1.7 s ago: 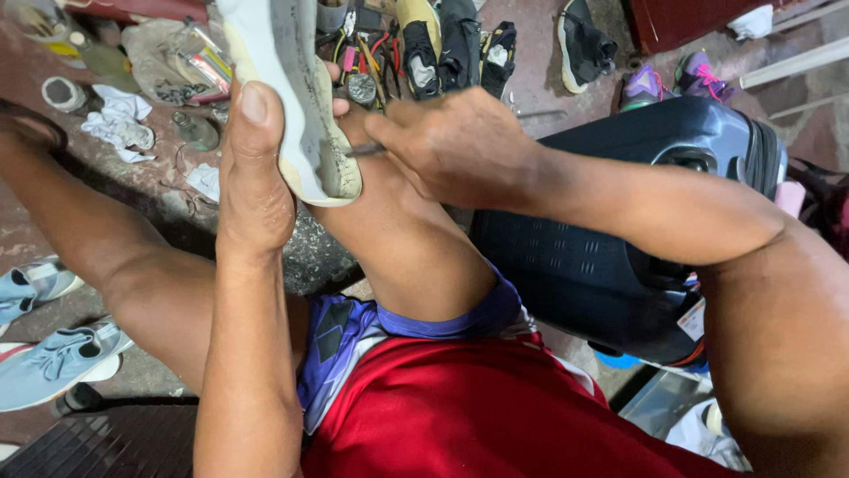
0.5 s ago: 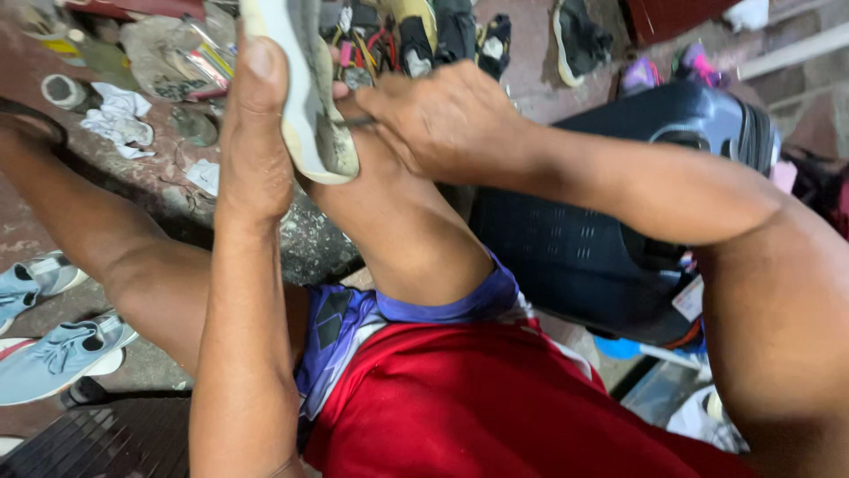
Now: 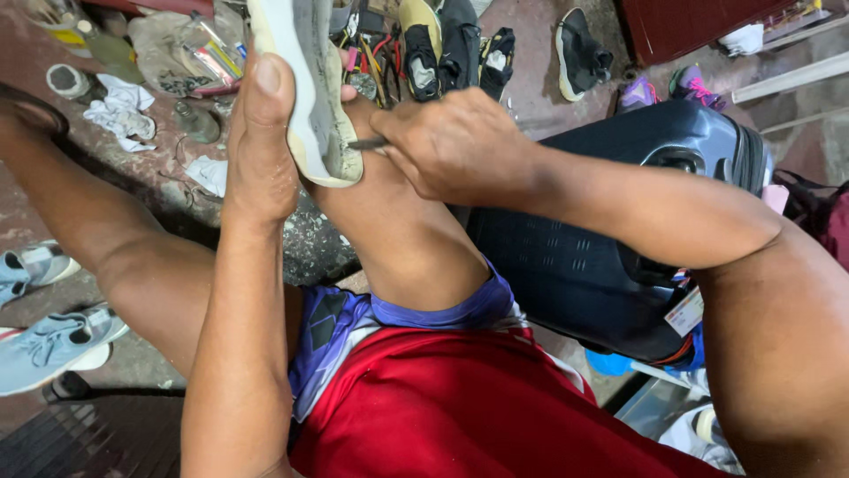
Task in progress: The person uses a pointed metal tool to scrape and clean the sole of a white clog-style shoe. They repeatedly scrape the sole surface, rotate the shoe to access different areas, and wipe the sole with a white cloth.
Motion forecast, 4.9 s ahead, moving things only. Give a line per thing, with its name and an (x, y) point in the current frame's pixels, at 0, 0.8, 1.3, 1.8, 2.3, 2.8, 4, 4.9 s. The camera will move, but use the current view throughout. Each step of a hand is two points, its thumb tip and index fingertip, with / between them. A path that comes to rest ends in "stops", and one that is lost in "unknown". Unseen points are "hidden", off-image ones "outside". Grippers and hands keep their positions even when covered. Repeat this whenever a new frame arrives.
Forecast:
white shoe sole: (305, 77) (290, 76) (282, 73) (289, 68) (222, 54) (221, 54) (282, 62) (147, 80)
metal scissor blade with ring handle: (444, 130) (446, 116) (438, 106) (452, 132) (441, 109) (446, 118) (450, 122) (410, 109)
left hand: (260, 77)/(303, 31) (226, 74)/(298, 33) (223, 83)/(299, 42) (268, 137)/(281, 25) (254, 160)/(268, 38) (252, 175)/(264, 50) (265, 135)/(281, 26) (103, 174)/(156, 41)
right hand: (378, 143)/(371, 118) (377, 126)/(371, 108) (375, 128)/(364, 102) (386, 148)/(386, 124) (397, 135)/(359, 95) (381, 131)/(377, 112) (378, 129)/(354, 102) (380, 141)/(358, 110)

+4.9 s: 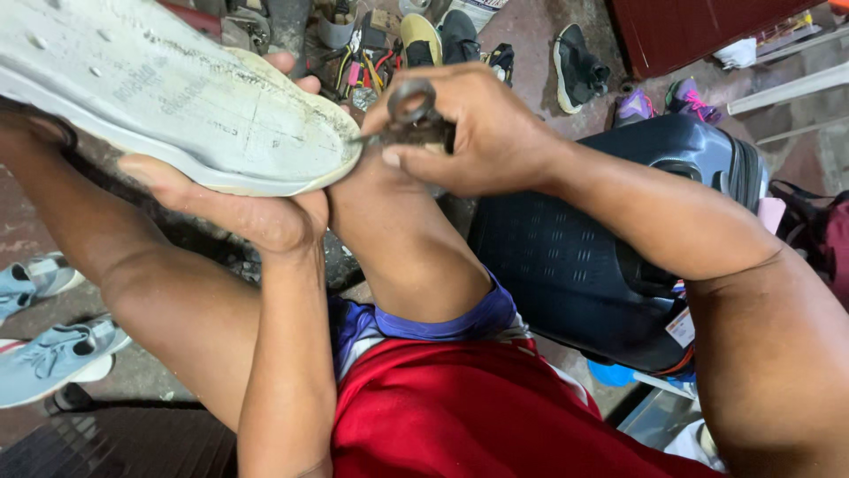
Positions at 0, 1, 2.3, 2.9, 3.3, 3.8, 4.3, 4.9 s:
white shoe sole: (166, 96) (182, 96) (267, 78) (229, 77) (260, 82) (304, 91) (305, 97) (300, 98)
metal scissor blade with ring handle: (418, 126) (406, 138) (445, 143) (443, 107) (442, 107) (458, 112) (454, 142) (453, 137)
left hand: (122, 185)/(175, 59) (144, 176)/(203, 73) (316, 211)/(303, 88) (289, 200)/(274, 74) (254, 164)/(284, 68) (273, 148)/(303, 68) (277, 145)/(302, 58) (280, 154)/(293, 41)
right hand: (388, 156)/(368, 127) (392, 162)/(373, 134) (388, 154)/(349, 108) (375, 144)/(367, 113) (373, 137)/(354, 115) (386, 140)/(367, 120) (387, 151)/(353, 112) (388, 153)/(376, 129)

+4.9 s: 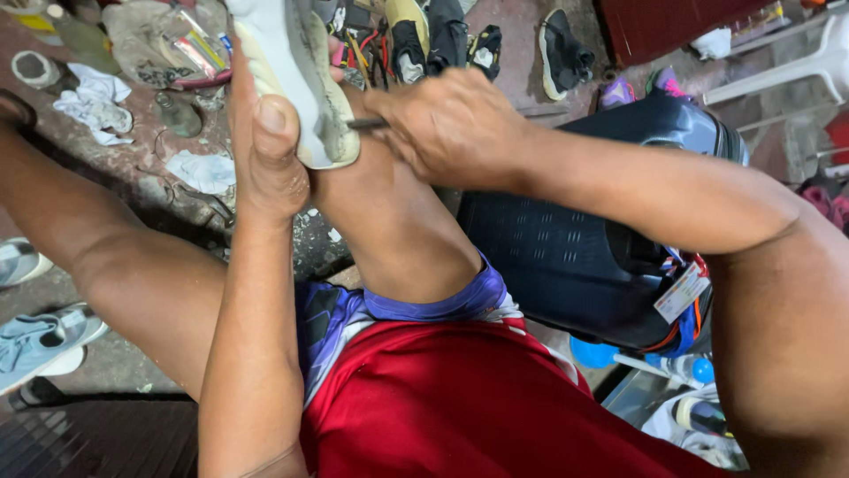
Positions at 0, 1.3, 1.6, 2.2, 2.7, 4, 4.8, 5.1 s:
white shoe sole: (292, 66) (297, 66) (292, 63) (264, 59) (246, 75) (222, 58) (260, 58) (257, 56)
metal scissor blade with ring handle: (451, 117) (448, 112) (453, 85) (456, 104) (457, 112) (439, 93) (447, 91) (451, 81)
left hand: (272, 125)/(283, 6) (278, 107)/outside (253, 90)/(299, 17) (300, 164)/(295, 30) (349, 222)/(312, 88) (332, 196)/(295, 50) (346, 192)/(314, 74) (345, 181)/(303, 52)
right hand: (383, 133)/(371, 107) (374, 125)/(352, 92) (386, 111)/(366, 80) (388, 128)/(379, 99) (392, 132)/(376, 107) (370, 132)/(384, 89) (371, 135)/(369, 95) (378, 131)/(391, 101)

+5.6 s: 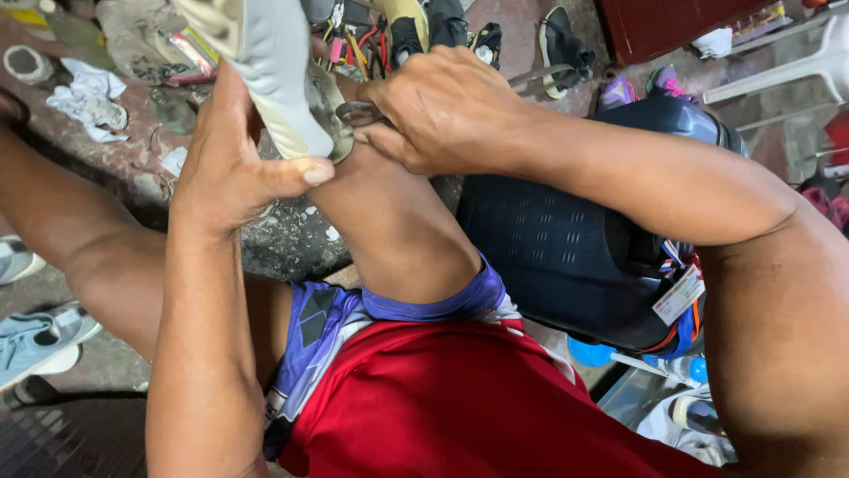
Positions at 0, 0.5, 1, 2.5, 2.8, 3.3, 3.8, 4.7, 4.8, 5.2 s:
white shoe sole: (272, 56) (271, 59) (275, 56) (281, 50) (280, 52) (201, 38) (197, 44) (198, 131) (214, 121) (270, 211)
metal scissor blade with ring handle: (451, 92) (446, 66) (461, 88) (449, 82) (448, 83) (442, 79) (447, 93) (453, 81) (454, 103) (465, 87)
left hand: (325, 177)/(281, 38) (346, 180)/(293, 35) (334, 186)/(290, 42) (302, 127)/(304, 46) (306, 129)/(298, 34) (321, 191)/(304, 92) (320, 197)/(302, 84) (68, 203)/(18, 156) (91, 172)/(32, 123) (309, 128)/(267, 57)
right hand: (360, 132)/(364, 98) (369, 120)/(384, 87) (371, 140)/(388, 111) (381, 103)/(368, 87) (385, 108)/(368, 90) (376, 114)/(372, 95) (374, 103)/(367, 87) (380, 114)/(385, 97) (385, 125)/(403, 114) (386, 127)/(377, 104)

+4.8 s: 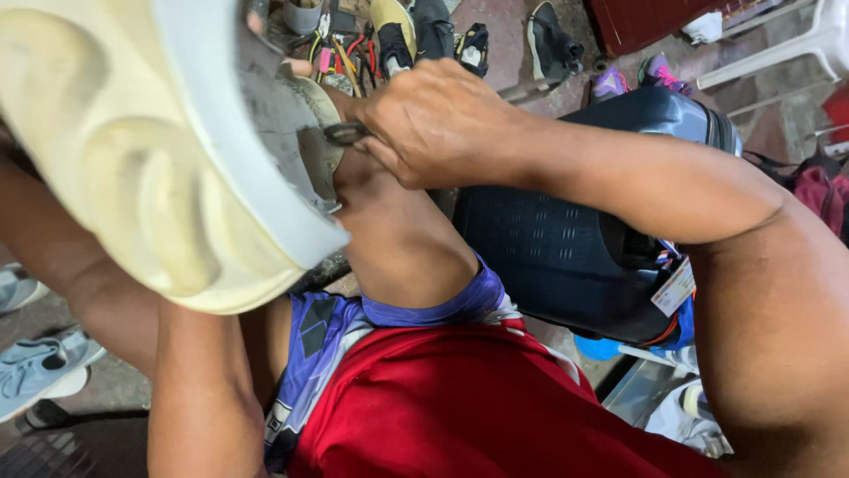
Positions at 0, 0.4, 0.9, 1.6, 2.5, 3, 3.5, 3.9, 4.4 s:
white shoe sole: (199, 139) (257, 225) (328, 288) (258, 267) (185, 248) (187, 229) (197, 218) (178, 201) (174, 182)
metal scissor blade with ring handle: (435, 112) (444, 95) (440, 116) (434, 125) (420, 92) (425, 87) (436, 94) (431, 89) (434, 82)
left hand: (78, 195)/(19, 151) (292, 143)/(247, 76) (311, 175)/(268, 122) (293, 170)/(266, 102) (248, 72)/(313, 92) (347, 211)/(263, 47) (311, 160)/(282, 59) (337, 166)/(281, 47) (329, 178)/(284, 58)
right hand: (369, 136)/(386, 124) (369, 138)/(360, 116) (385, 134)/(347, 108) (386, 155)/(355, 135) (352, 130)/(363, 119) (365, 121)/(363, 103) (365, 128)/(383, 110) (375, 124)/(350, 97) (365, 126)/(367, 94)

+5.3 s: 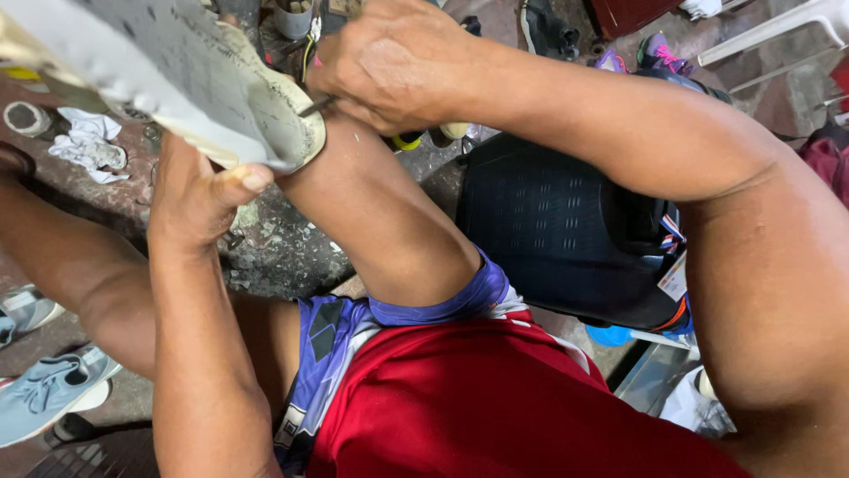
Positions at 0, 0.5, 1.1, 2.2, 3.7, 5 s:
white shoe sole: (186, 66) (235, 75) (245, 73) (257, 80) (248, 70) (269, 296)
metal scissor blade with ring handle: (395, 64) (401, 50) (406, 52) (417, 76) (399, 47) (413, 115)
left hand: (271, 177)/(241, 71) (264, 146)/(254, 86) (278, 133)/(255, 45) (296, 167)/(255, 36) (255, 133)/(255, 66) (278, 165)/(277, 102)
right hand: (336, 106)/(331, 87) (345, 104)/(330, 79) (342, 107)/(325, 85) (344, 125)/(342, 107) (337, 95)/(326, 75) (341, 151)/(335, 127)

